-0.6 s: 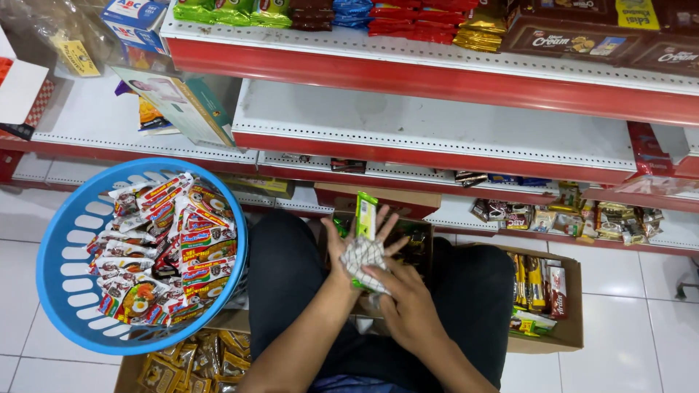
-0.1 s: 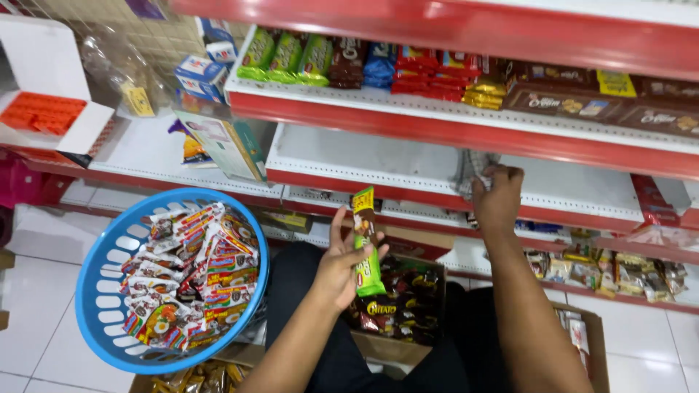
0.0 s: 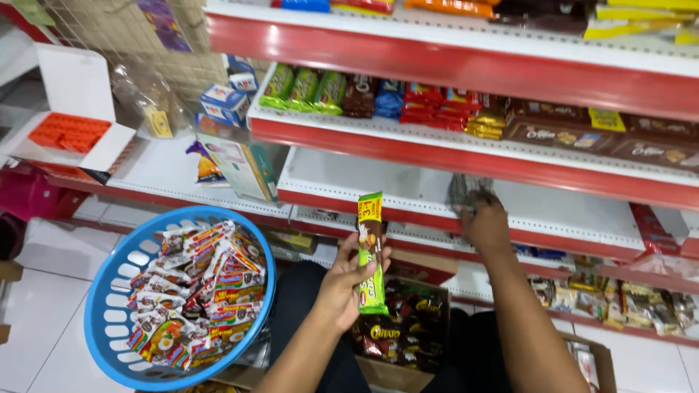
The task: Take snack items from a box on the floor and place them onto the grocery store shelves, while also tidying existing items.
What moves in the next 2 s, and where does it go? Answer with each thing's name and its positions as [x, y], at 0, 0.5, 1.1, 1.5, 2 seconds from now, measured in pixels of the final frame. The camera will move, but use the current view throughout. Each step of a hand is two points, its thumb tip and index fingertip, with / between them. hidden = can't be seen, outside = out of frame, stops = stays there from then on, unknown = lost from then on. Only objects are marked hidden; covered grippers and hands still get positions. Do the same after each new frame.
green wafer snack bar: [371, 253] [348, 187] hidden hidden hidden
left hand: [372, 266]/[357, 229] [351, 207]/[344, 189] [334, 91]/[319, 75] [330, 71]/[318, 55] [333, 61]/[323, 42]
right hand: [465, 205]/[477, 193] [365, 232]/[363, 218] [391, 166]/[415, 124] [385, 173]/[410, 133] [389, 170]/[412, 133]

